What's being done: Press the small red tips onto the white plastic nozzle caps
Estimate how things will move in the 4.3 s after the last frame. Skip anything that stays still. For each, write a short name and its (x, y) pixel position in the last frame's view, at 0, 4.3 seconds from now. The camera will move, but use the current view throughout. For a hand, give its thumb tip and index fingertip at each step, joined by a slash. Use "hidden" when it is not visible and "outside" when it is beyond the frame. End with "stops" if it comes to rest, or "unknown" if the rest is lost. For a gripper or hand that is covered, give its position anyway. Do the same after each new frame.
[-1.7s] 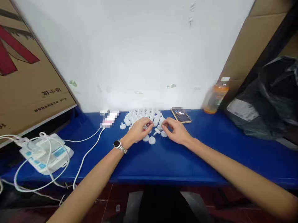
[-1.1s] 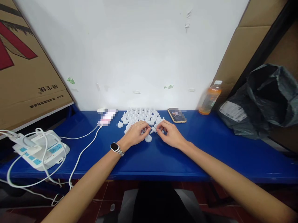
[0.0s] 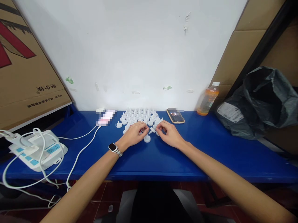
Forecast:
left hand: (149, 129)/(148, 133) (94, 121)/(98, 110)
right hand: (157, 129)/(157, 131) (187, 129)/(187, 123)

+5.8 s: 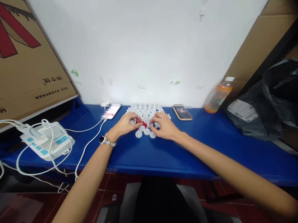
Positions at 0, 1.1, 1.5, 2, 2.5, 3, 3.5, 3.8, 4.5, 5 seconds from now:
white plastic nozzle cap: (147, 131) (141, 130) (142, 125) (144, 128) (140, 129) (148, 132) (148, 131) (149, 131) (147, 121) (147, 119)
small red tip: hidden hidden hidden hidden (145, 126) (152, 123) (148, 125) (148, 125) (152, 118) (152, 117)
left hand: (143, 124)/(142, 124) (143, 126)/(143, 127) (143, 121)/(142, 122) (145, 123)/(145, 124) (141, 124)/(142, 126) (150, 129)/(150, 130) (152, 134)/(149, 131) (152, 134)/(148, 131) (150, 124)/(150, 121) (149, 120)/(151, 119)
right hand: (150, 126)/(151, 126) (151, 130)/(153, 130) (151, 126)/(150, 124) (148, 126)/(148, 126) (145, 130)/(145, 130) (153, 122)/(153, 123) (148, 126)/(148, 128) (148, 127)/(149, 128) (152, 117)/(154, 117) (153, 116)/(155, 117)

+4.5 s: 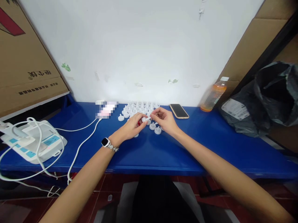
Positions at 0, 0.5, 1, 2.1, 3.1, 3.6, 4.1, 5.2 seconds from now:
white plastic nozzle cap: (145, 120) (145, 117) (144, 115) (154, 117) hidden hidden hidden hidden
white plastic nozzle cap: (136, 135) hidden hidden (137, 134) (138, 121) (142, 118) (135, 117) (142, 118)
left hand: (149, 122)/(148, 119) (147, 118)/(149, 117) (147, 115)/(149, 114) (145, 133)/(143, 130) (142, 116)/(139, 119) (143, 112)/(146, 117) (139, 115)/(137, 118) (142, 115)/(142, 121)
right hand: (150, 115)/(152, 115) (152, 114)/(153, 115) (149, 113)/(151, 115) (155, 118)/(154, 116) (144, 125)/(142, 118) (147, 121)/(147, 116) (145, 123)/(145, 122) (146, 117)/(149, 118)

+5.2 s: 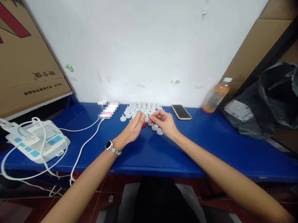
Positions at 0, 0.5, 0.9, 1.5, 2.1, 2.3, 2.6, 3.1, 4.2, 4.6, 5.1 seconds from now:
white plastic nozzle cap: (146, 118) (145, 118) (145, 118) (151, 126) hidden hidden hidden hidden hidden hidden hidden
white plastic nozzle cap: hidden (129, 126) (129, 126) (130, 127) (135, 120) (136, 119) (142, 119) (142, 123) (138, 121) (135, 121) (138, 123)
left hand: (145, 116)/(145, 122) (145, 115)/(147, 121) (142, 112)/(145, 115) (135, 125)/(131, 124) (137, 118)/(136, 119) (140, 117)/(139, 119) (141, 118)/(144, 118) (146, 125)/(143, 124) (135, 111)/(139, 121) (140, 113)/(139, 118) (141, 112)/(140, 119)
right hand: (149, 117)/(152, 119) (147, 117)/(153, 121) (148, 116)/(152, 118) (152, 123)/(150, 125) (142, 128)/(144, 126) (143, 127)/(143, 127) (145, 119)/(146, 120) (146, 118)/(150, 119) (140, 120)/(147, 122) (142, 121)/(142, 122) (143, 121)/(148, 121)

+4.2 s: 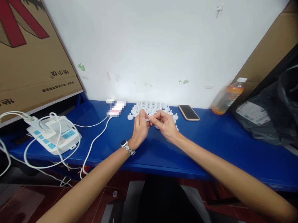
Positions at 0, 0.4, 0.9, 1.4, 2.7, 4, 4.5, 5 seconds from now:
white plastic nozzle cap: (148, 120) (145, 119) (147, 121) (153, 124) hidden hidden hidden hidden
white plastic nozzle cap: (130, 116) (130, 116) (130, 116) hidden (132, 115) (148, 118) (146, 116) (150, 119)
left hand: (143, 109)/(147, 119) (148, 111)/(147, 117) (149, 111)/(148, 117) (142, 108)/(141, 113) (131, 109)/(135, 113) (145, 112)/(147, 120) unknown
right hand: (149, 119)/(155, 121) (151, 119)/(151, 120) (152, 120)/(156, 119) (155, 122)/(157, 124) (137, 125)/(138, 125) (150, 115)/(155, 119) (151, 113)/(149, 121) (153, 116)/(157, 117)

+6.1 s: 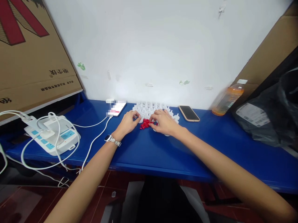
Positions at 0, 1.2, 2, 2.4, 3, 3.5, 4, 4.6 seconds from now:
white plastic nozzle cap: (139, 120) (141, 116) (146, 120) (146, 119) (153, 118) (135, 115) (133, 111) hidden
left hand: (141, 117)/(141, 118) (141, 113)/(142, 119) (145, 110)/(148, 117) (140, 108)/(145, 114) (135, 107)/(136, 113) (131, 115)/(132, 116) (135, 115)/(133, 111) (139, 114)/(138, 115)
right hand: (151, 124)/(151, 123) (148, 133)/(150, 134) (149, 118)/(153, 120) (149, 116)/(151, 122) (151, 114)/(155, 116) (135, 116)/(135, 116) (135, 110)/(135, 110) (137, 141)/(136, 138)

